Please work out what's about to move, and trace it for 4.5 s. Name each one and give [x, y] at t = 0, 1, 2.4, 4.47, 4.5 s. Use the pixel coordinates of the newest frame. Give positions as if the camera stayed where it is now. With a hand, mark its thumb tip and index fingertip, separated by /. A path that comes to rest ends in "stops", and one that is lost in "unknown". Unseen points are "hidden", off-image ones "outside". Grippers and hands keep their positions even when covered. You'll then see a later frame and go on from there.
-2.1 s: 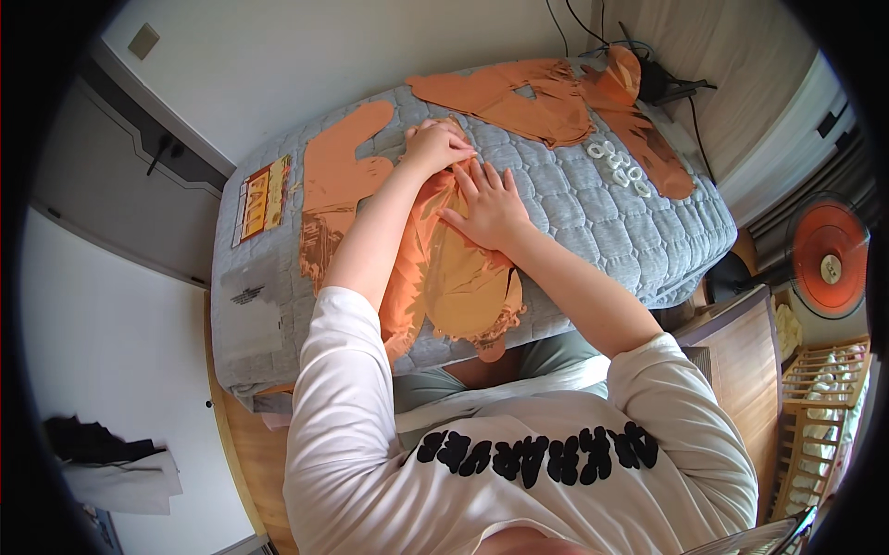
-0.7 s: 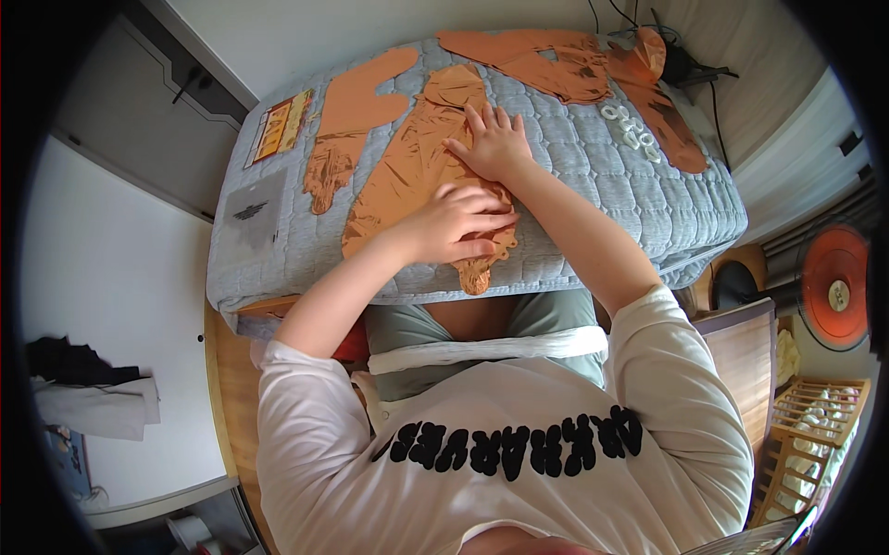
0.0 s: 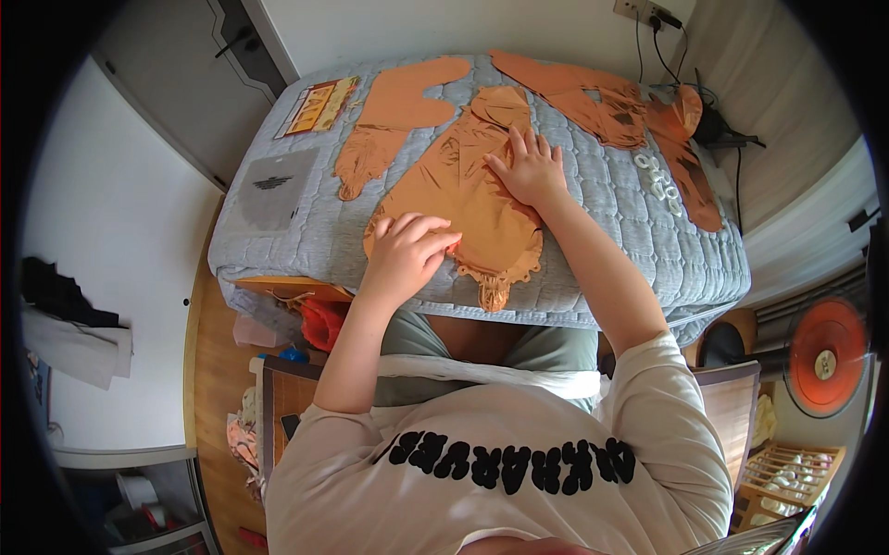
copper foil letter balloon: [465, 194] [464, 181] [463, 194] [493, 190] [494, 189]
left hand: [441, 251]/[455, 238] [492, 254]/[489, 204] [486, 277]/[484, 231] [477, 235]/[472, 233] [487, 240]/[481, 239]

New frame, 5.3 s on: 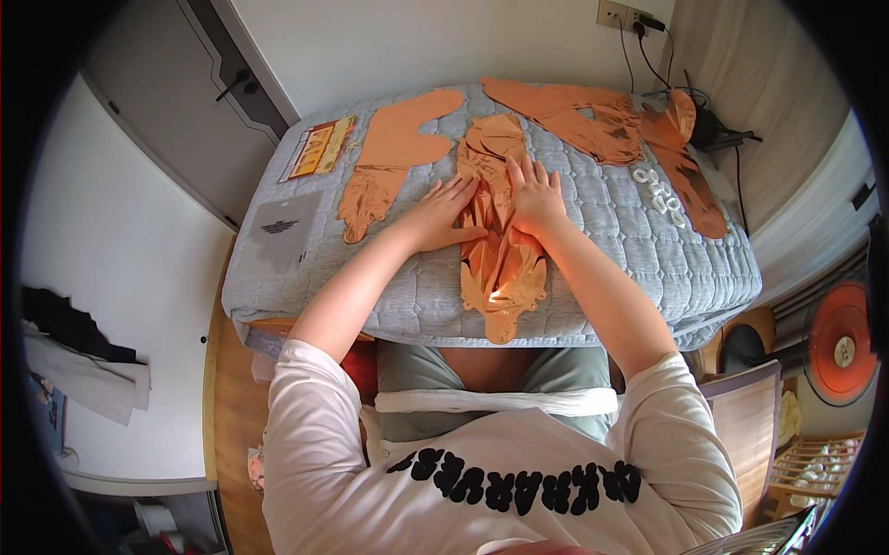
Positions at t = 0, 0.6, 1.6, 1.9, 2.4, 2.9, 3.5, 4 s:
left hand: [482, 233]/[478, 178] [473, 234]/[481, 186] [492, 245]/[495, 190] [490, 245]/[496, 188] [479, 236]/[502, 192] [496, 249]/[513, 205] [494, 236]/[512, 205] [488, 198]/[502, 172]
right hand: [501, 201]/[514, 159] [494, 185]/[526, 163] [512, 212]/[515, 170] [533, 229]/[532, 203] [539, 252]/[533, 244] [542, 244]/[533, 223] [538, 270]/[530, 265] [484, 267]/[471, 247]

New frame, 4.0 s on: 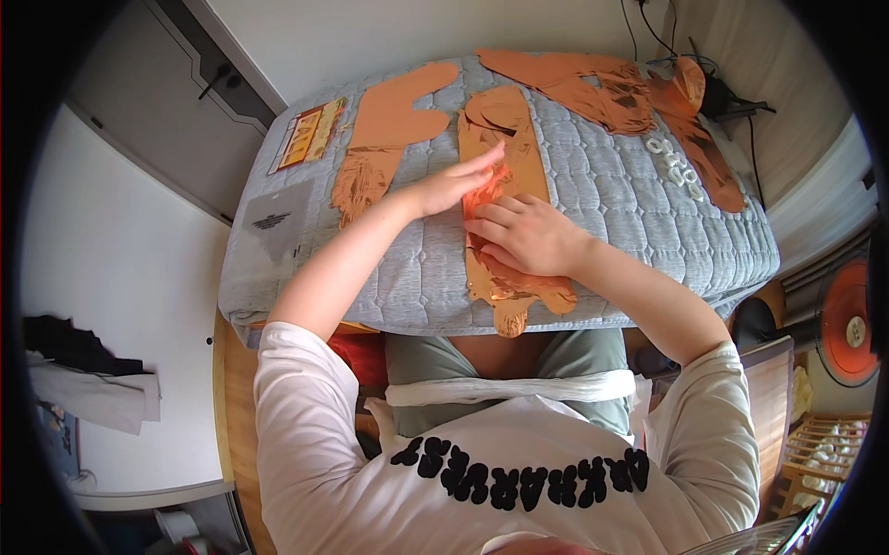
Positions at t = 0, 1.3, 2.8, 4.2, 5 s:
left hand: [490, 176]/[503, 146] [463, 170]/[458, 124] [502, 198]/[507, 151] unknown
right hand: [491, 252]/[475, 230] [484, 260]/[462, 240] [515, 213]/[522, 186] [537, 268]/[518, 250] [543, 247]/[536, 215]

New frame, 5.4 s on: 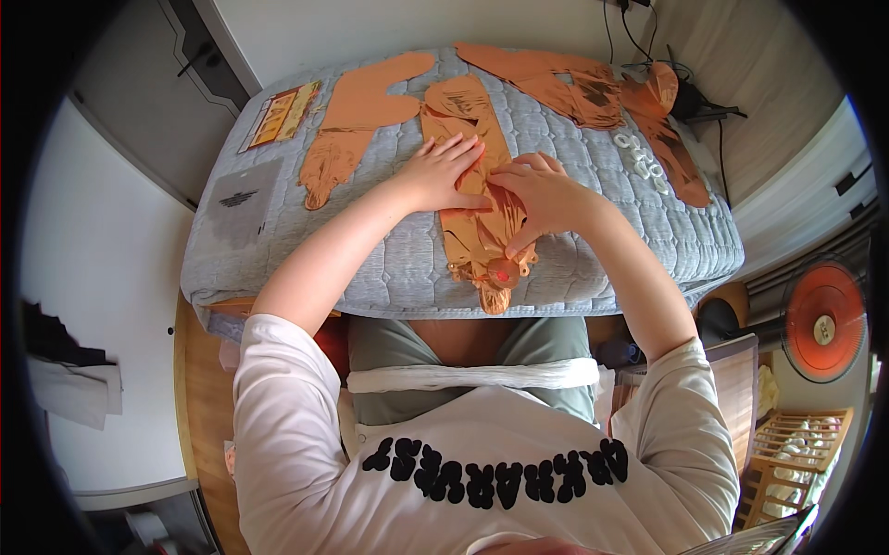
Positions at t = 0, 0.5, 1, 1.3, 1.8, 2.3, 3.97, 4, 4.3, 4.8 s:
copper foil letter balloon: [478, 189] [478, 188] [478, 207] [483, 218] [485, 212] [487, 219] [484, 181] stops
right hand: [519, 252]/[493, 178] [522, 243]/[503, 188] [539, 245]/[513, 227] [524, 266]/[503, 243] [532, 271]/[509, 253] [537, 278]/[524, 253] [507, 226]/[507, 228] stops

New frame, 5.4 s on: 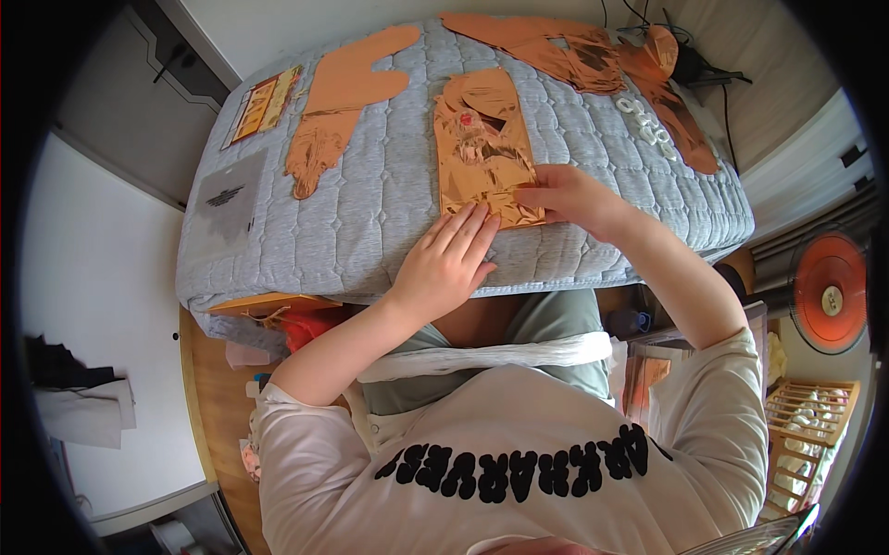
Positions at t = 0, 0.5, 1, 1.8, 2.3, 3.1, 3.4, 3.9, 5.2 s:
copper foil letter balloon: [485, 150] [486, 151] [486, 150] [484, 152] [485, 151] [493, 165] [490, 169] [493, 169] [492, 187]
left hand: [488, 267]/[494, 219] [497, 270]/[504, 227] [501, 272]/[505, 226] [501, 268]/[505, 226] [493, 259]/[500, 221] [453, 255]/[462, 250] [465, 268]/[470, 235] [474, 264]/[477, 188] [448, 238]/[474, 195]
right hand: [516, 199]/[508, 191] [536, 218]/[547, 188] [542, 217]/[558, 204] [546, 235]/[541, 220] [539, 250]/[528, 225] [554, 251]/[547, 247] [545, 262]/[538, 239] [532, 255]/[526, 190] [531, 238]/[516, 189]

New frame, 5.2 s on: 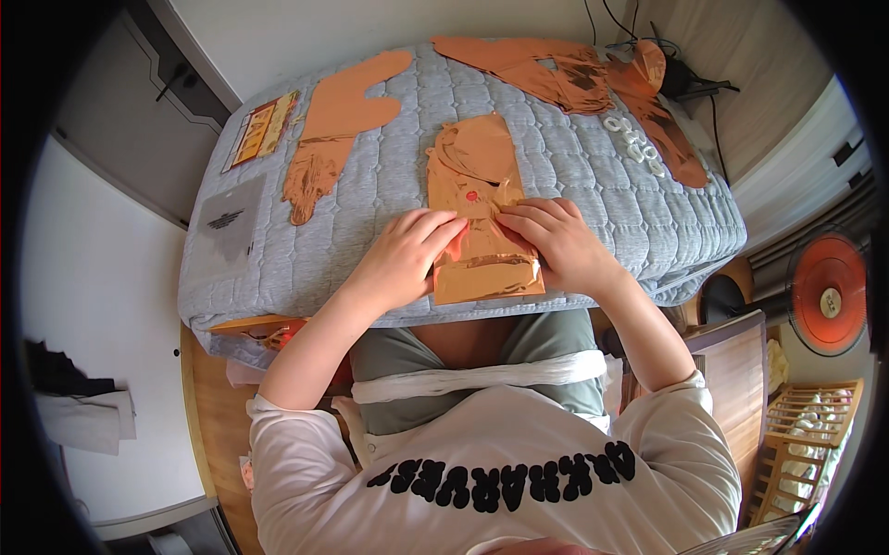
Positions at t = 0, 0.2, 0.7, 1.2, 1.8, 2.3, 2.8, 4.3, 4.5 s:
copper foil letter balloon: [481, 212] [480, 212] [481, 207] [473, 176] [472, 170] [476, 169] [487, 167] [479, 164] [479, 167]
left hand: [439, 263]/[463, 221] [437, 259]/[461, 221] [437, 242]/[463, 223] [443, 212]/[438, 203] [456, 209]/[428, 161] [438, 212]/[419, 170] [490, 189]/[490, 149] [496, 217]/[484, 157] [486, 205]/[473, 148]
right hand: [519, 261]/[503, 214] [519, 259]/[502, 213] [530, 247]/[504, 220] [510, 201]/[508, 197] [497, 175]/[502, 185] [495, 178]/[507, 191] [496, 181]/[514, 196] [483, 188]/[491, 149] [484, 190]/[492, 152]

